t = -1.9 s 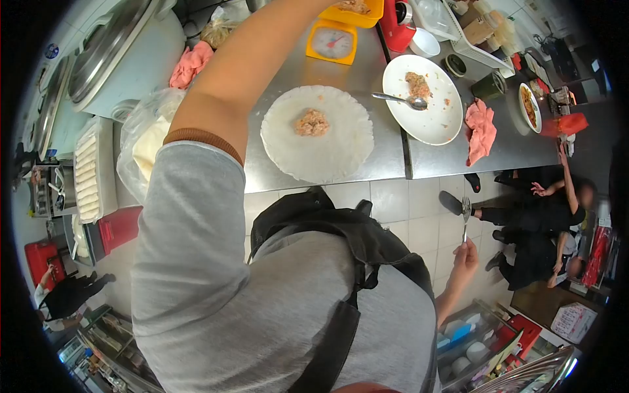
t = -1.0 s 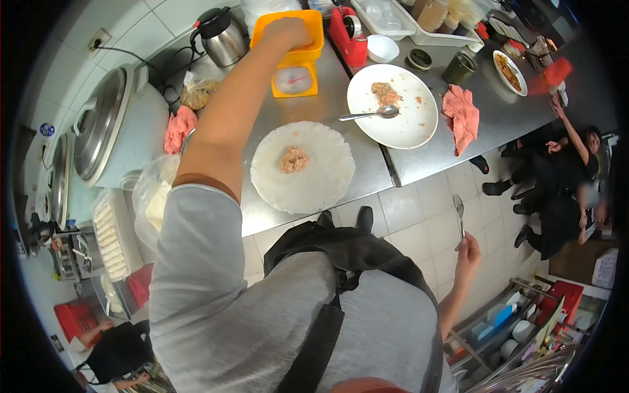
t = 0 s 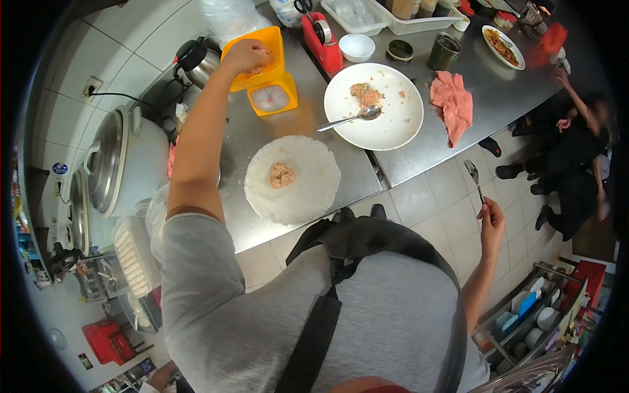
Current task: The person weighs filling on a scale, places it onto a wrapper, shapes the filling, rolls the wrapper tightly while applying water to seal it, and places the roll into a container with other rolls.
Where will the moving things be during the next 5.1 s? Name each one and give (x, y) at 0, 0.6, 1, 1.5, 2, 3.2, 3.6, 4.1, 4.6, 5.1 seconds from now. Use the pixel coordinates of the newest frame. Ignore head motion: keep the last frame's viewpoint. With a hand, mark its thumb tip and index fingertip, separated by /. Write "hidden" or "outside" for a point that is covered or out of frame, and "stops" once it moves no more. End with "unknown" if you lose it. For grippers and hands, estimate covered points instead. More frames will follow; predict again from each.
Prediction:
metal fork: (477, 181) (475, 181) (486, 203) (487, 211) (477, 198) (472, 212) (470, 213) (478, 224) (482, 229) (484, 230)
lump of pink filling: (255, 68) (389, 115) (382, 130) stops
lump of pink filling: (367, 94) (367, 94) (370, 100) (360, 97) (358, 78) (259, 58) stops
left hand: (269, 60)/(264, 55) (388, 126)/(395, 112) (357, 100)/(380, 93) (359, 102)/(365, 94) (364, 70)/(358, 64) (248, 56)/(249, 47) (260, 49)/(262, 44) (344, 99)/(346, 97) (377, 93)/(382, 90) (400, 104)/(410, 102)
right hand: (484, 204)/(481, 199) (483, 204)/(481, 198) (490, 224)/(488, 219) (489, 230)/(487, 227) (483, 219)/(481, 214) (476, 234)/(474, 229) (474, 235)/(473, 231) (480, 245)/(479, 241) (484, 247)/(482, 244) (486, 248)/(484, 246)

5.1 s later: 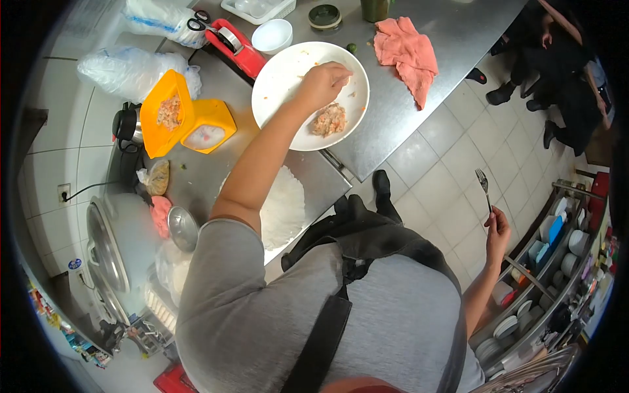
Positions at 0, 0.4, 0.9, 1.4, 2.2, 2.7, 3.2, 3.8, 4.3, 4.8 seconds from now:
metal fork: (486, 191) (480, 183) (478, 181) (472, 182) (475, 185) (480, 191) (473, 191) (472, 196) (464, 201) (458, 197)
metal spoon: (293, 116) (293, 116) (293, 116) (293, 116) (311, 69) stops
left hand: (340, 83)/(352, 75) (331, 88)/(332, 85) (309, 78)/(319, 73) (290, 73)/(307, 63) (302, 71)/(297, 71) (316, 98)/(338, 96) (275, 95)/(291, 87) (288, 111)/(305, 108) (267, 141)/(274, 133) (134, 101)/(130, 91)
right hand: (491, 212)/(489, 208) (488, 204)/(485, 201) (486, 204)/(484, 200) (482, 204)/(479, 200) (483, 208)/(481, 203) (486, 215)/(484, 209) (479, 213)/(477, 208) (477, 216)/(475, 212) (470, 221)/(468, 217) (466, 219)/(463, 213)

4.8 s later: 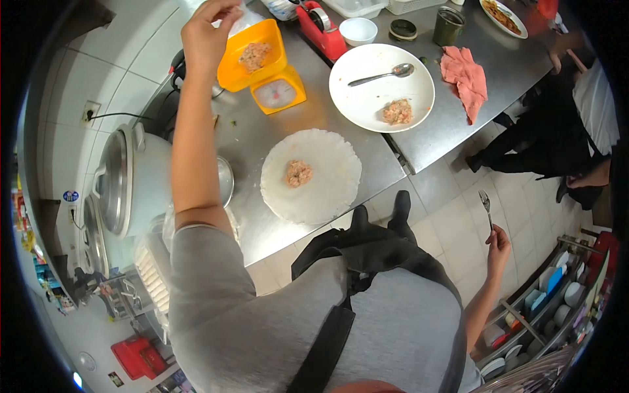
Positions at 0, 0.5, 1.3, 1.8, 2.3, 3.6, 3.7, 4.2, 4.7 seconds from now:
metal fork: (488, 210) (483, 213) (487, 217) (486, 226) (481, 206) (453, 117) (452, 118) (434, 123) (416, 120)
metal spoon: (383, 75) (383, 75) (383, 75) (383, 75) (383, 75) (383, 75) (383, 75) (386, 74) (390, 102)
left hand: (245, 19)/(247, 9) (249, 51)/(249, 44) (242, 54)/(248, 48) (240, 47)/(245, 42) (235, 52)/(246, 41) (281, 158)/(283, 151) (285, 169)/(290, 161) (361, 88)/(367, 80) (355, 84)/(360, 79)
right hand: (493, 231)/(491, 226) (489, 233)/(486, 230) (491, 237)/(489, 234) (490, 247)/(488, 243) (485, 231)/(484, 224) (472, 138)/(468, 131) (472, 138)/(468, 131) (455, 146)/(451, 139) (437, 140)/(433, 134)

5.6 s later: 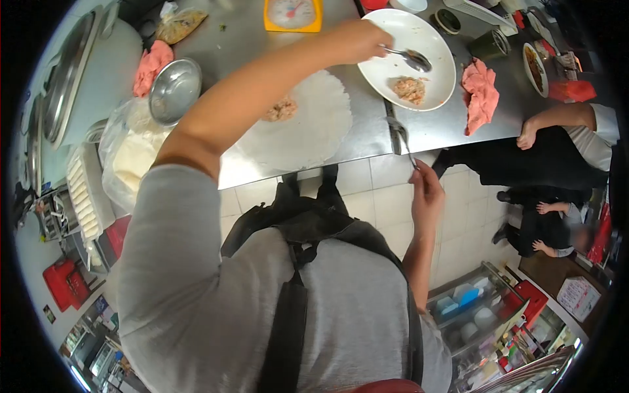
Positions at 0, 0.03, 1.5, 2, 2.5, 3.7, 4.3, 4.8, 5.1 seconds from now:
metal fork: (405, 141) (396, 143) (318, 141) (321, 132) (324, 138) (331, 140) (345, 140) (355, 144) (347, 147)
metal spoon: (401, 53) (388, 51) (279, 132) (269, 137) (286, 128) (290, 126) (306, 128) (307, 125) (297, 130)
portion of pink-orange filling: (281, 109) (281, 109) (287, 121) (286, 125) (290, 126) (296, 125) (296, 127) stops
left hand: (379, 57)/(380, 52) (366, 56)/(368, 49) (249, 160)/(264, 137) (237, 161)/(251, 142) (259, 153)/(274, 131) (260, 157)/(278, 133) (272, 149)/(291, 128) (273, 150)/(295, 130) (261, 158)/(281, 137)
right hand: (413, 171)/(413, 160) (406, 169)/(406, 158) (346, 158)/(339, 148) (350, 152)/(341, 140) (352, 157)/(343, 145) (353, 159)/(348, 149) (370, 159)/(366, 151) (380, 164)/(377, 156) (372, 166)/(370, 159)

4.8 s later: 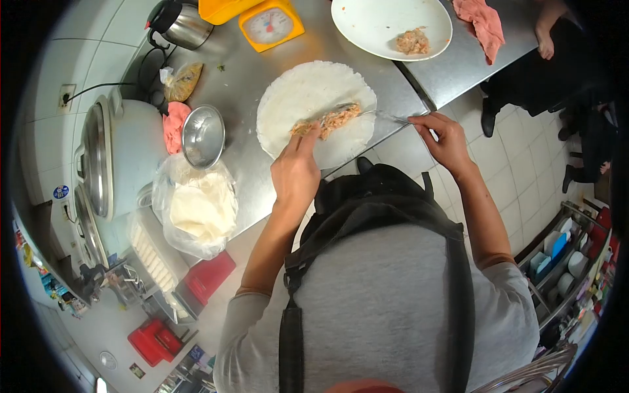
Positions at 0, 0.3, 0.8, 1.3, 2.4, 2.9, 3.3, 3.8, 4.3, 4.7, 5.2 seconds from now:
metal fork: (385, 116) (378, 122) (357, 124) (358, 126) (370, 123) (378, 116) (353, 133) (330, 137) (335, 140) (330, 142) (316, 145)
metal spoon: (327, 114) (320, 123) (309, 134) (312, 117) (321, 108) (318, 107) (294, 122) (291, 139) (283, 153) (274, 138) (285, 152)
portion of pink-orange filling: (327, 121) (326, 122) (325, 123) (327, 122) (334, 119) (333, 121) (326, 124) (325, 125) (319, 127) stops
left hand: (307, 151)/(319, 124) (299, 163)/(309, 135) (287, 167)/(300, 140) (298, 159)/(305, 126) (306, 153)/(315, 122) (299, 147)/(310, 117) (279, 165)/(287, 133) (274, 177)/(280, 148) (267, 190)/(274, 159) (265, 179)/(268, 148) (272, 189)/(276, 162)
right hand: (418, 125)/(411, 119) (411, 131)/(405, 125) (393, 134)/(387, 128) (390, 133)/(383, 126) (403, 128)/(394, 123) (411, 125)/(403, 119) (384, 138)/(378, 134) (363, 141)/(357, 138) (368, 142)/(360, 138) (365, 141)/(356, 137) (351, 146)/(342, 142)

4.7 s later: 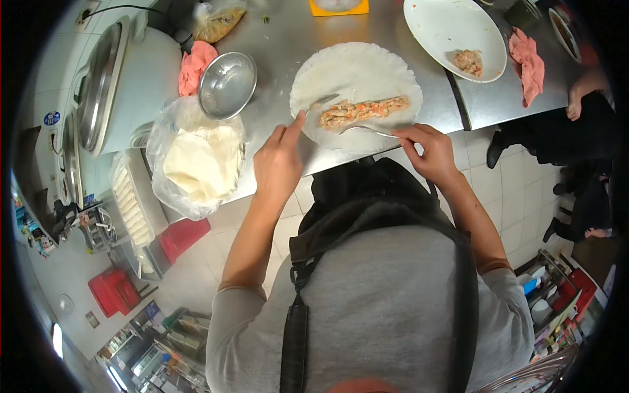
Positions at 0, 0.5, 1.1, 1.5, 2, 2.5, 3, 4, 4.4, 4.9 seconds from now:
metal fork: (370, 129) (354, 127) (362, 128) (349, 130) (373, 120) (400, 116) (417, 117) (412, 124) (397, 121) (392, 123)
metal spoon: (313, 106) (319, 124) (318, 131) (309, 133) (336, 122) (363, 116) (381, 106) (349, 98) (349, 102) (344, 116)
portion of pink-orange filling: (363, 111) (362, 112) (357, 115) (355, 115) (359, 113) (362, 112) (369, 109) (380, 109) (379, 109) (374, 112)
left hand: (290, 148)/(304, 115) (292, 160)/(306, 132) (287, 168)/(304, 138) (281, 166)/(295, 137) (310, 158)/(325, 128) (336, 150)/(352, 118) (351, 139)/(372, 111) (325, 143)/(341, 107) (325, 143)/(339, 112) (317, 151)/(333, 119)
right hand: (404, 139)/(397, 132) (389, 139)/(382, 132) (397, 140)/(389, 132) (382, 137)/(374, 131) (406, 133)/(399, 125) (431, 130)/(424, 123) (445, 132)/(440, 124) (440, 139)/(436, 131) (424, 135)/(420, 128) (421, 136)/(416, 129)

